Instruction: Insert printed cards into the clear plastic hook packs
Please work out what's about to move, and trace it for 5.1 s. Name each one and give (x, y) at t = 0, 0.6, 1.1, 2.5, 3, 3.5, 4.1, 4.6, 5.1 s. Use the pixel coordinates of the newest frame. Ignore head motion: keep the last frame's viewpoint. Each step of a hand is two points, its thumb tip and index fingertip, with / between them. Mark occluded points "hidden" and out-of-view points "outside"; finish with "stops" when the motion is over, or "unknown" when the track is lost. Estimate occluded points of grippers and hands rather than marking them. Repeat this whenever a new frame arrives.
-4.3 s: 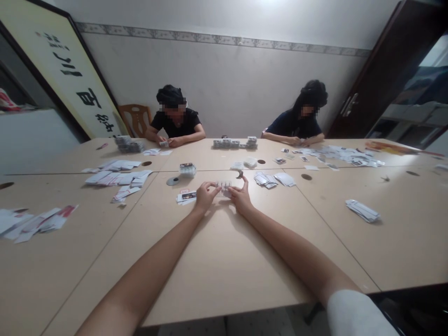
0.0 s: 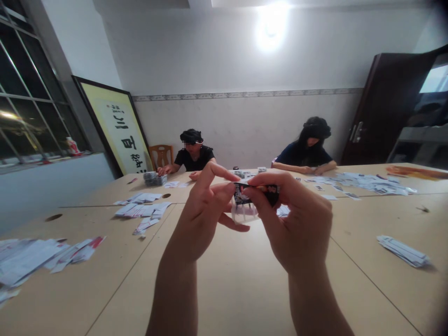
clear plastic hook pack: (245, 203) (246, 203) (246, 202) (246, 202) (245, 200) (245, 200) (245, 198) (245, 196) (246, 195)
black printed label: (256, 194) (257, 194) (256, 193) (257, 193) (256, 192) (256, 191) (257, 189) (255, 187) (255, 183)
left hand: (236, 185)/(234, 185) (237, 181)/(236, 183) (237, 181)/(235, 184) (237, 181)/(234, 184) (239, 180)/(235, 184) (236, 179)/(234, 183) (243, 180)/(236, 184) (241, 178)/(236, 181) (244, 181)/(237, 183)
right hand: (252, 189)/(250, 191) (252, 189)/(251, 191) (253, 188)/(250, 191) (254, 188)/(251, 193) (254, 188)/(250, 192) (254, 186)/(251, 191) (251, 184)/(253, 185) (247, 182)/(251, 181) (246, 179)/(258, 179)

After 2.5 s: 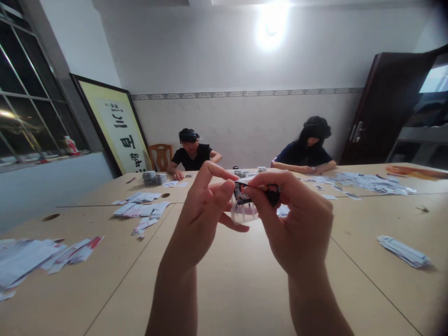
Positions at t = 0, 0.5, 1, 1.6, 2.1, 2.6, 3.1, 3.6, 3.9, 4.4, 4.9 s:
clear plastic hook pack: (245, 203) (244, 201) (244, 201) (244, 199) (244, 196) (245, 195) (248, 191) (250, 193) (251, 193) (251, 195) (252, 198)
black printed label: (257, 193) (256, 192) (255, 192) (257, 189) (254, 187) (254, 184) (252, 183) (252, 185) stops
right hand: (253, 189)/(250, 194) (254, 188)/(250, 193) (253, 187)/(250, 191) (251, 184)/(252, 185) (246, 182)/(251, 181) (246, 179)/(258, 179) (256, 177)/(269, 183) (264, 174)/(271, 184) (262, 173)/(270, 184) (263, 173)/(274, 189) (263, 173)/(275, 191)

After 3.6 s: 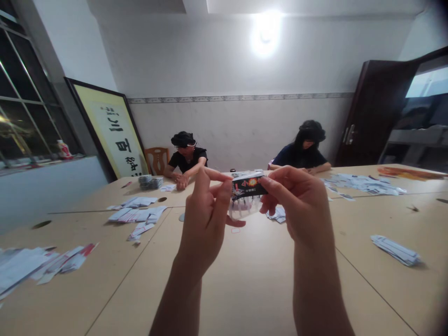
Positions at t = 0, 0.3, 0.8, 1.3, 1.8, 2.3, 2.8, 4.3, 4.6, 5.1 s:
clear plastic hook pack: (246, 196) (247, 196) (248, 198) (248, 200) (248, 198) (246, 198) (245, 198) (234, 185) (222, 182) (200, 192)
black printed label: (249, 188) (248, 188) (248, 189) (249, 190) (249, 188) (246, 188) (244, 188) (231, 175) (221, 174) (199, 187)
left hand: (236, 183)/(227, 185) (236, 183)/(227, 187) (237, 187)/(229, 190) (236, 187)/(230, 191) (236, 186)/(228, 191) (231, 179)/(222, 187) (232, 179)/(222, 186) (226, 190)/(217, 173) (216, 182)/(208, 171) (193, 182)/(191, 183)
right hand: (260, 177)/(266, 187) (258, 176)/(265, 187) (259, 176)/(270, 192) (259, 176)/(270, 193) (258, 176)/(274, 192) (258, 176)/(264, 180) (249, 175)/(265, 183) (256, 180)/(252, 172) (250, 189)/(247, 180) (279, 186)/(273, 172)

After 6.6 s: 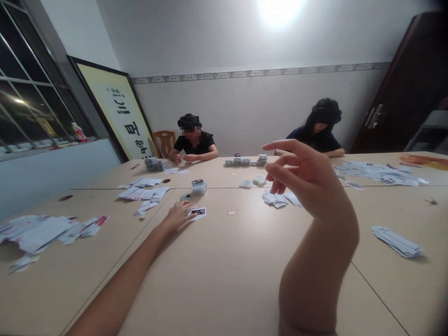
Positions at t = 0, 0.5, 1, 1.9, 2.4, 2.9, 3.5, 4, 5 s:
black printed label: (198, 212) (197, 211) (202, 199) (234, 188) (232, 189) (232, 194) (232, 193) (231, 194) (224, 192)
white label backing paper: (198, 213) (198, 211) (202, 200) (235, 189) (233, 190) stops
right hand: (263, 165)/(262, 152) (257, 171)/(256, 156) (216, 178)/(223, 180) (239, 187)/(238, 187) (236, 188)/(235, 188) (235, 189)/(234, 189) unknown

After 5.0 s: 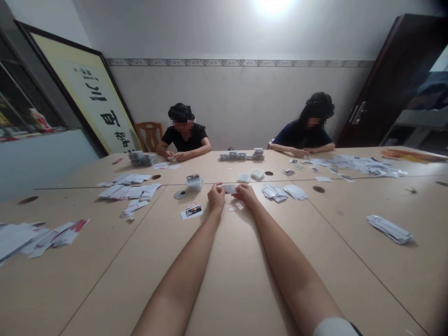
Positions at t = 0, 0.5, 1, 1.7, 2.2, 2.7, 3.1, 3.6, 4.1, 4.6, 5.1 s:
black printed label: (223, 189) (224, 188) (226, 189) (226, 189) (227, 187) (226, 186) (220, 189) (221, 184) (221, 173) (224, 166) (223, 157)
white label backing paper: (231, 189) (233, 188) (236, 188) (238, 188) (239, 187) (240, 185) (242, 181) (292, 178) (294, 191) stops

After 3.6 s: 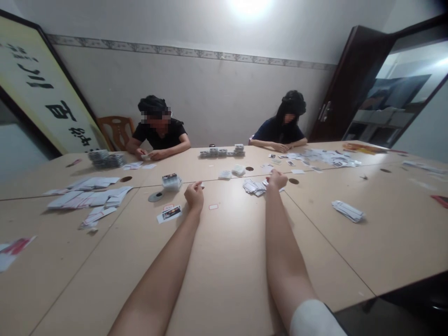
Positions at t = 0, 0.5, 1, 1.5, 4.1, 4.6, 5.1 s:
black printed label: (201, 184) (200, 172) (200, 165) (196, 156) (223, 166) (222, 165) (216, 177)
white label backing paper: (270, 174) (272, 185) stops
clear plastic hook pack: (225, 175) (225, 175) (225, 175) hidden (223, 179) (222, 177) (215, 189)
left hand: (202, 180)/(199, 179) (198, 164)/(198, 165) (206, 164)/(205, 158) (208, 156)/(189, 157) unknown
right hand: (270, 168)/(272, 170) (283, 176)/(286, 178) (241, 138)/(241, 137) (188, 165)/(197, 149) (223, 182)/(226, 164) (221, 183)/(224, 163) (214, 195)/(215, 174)

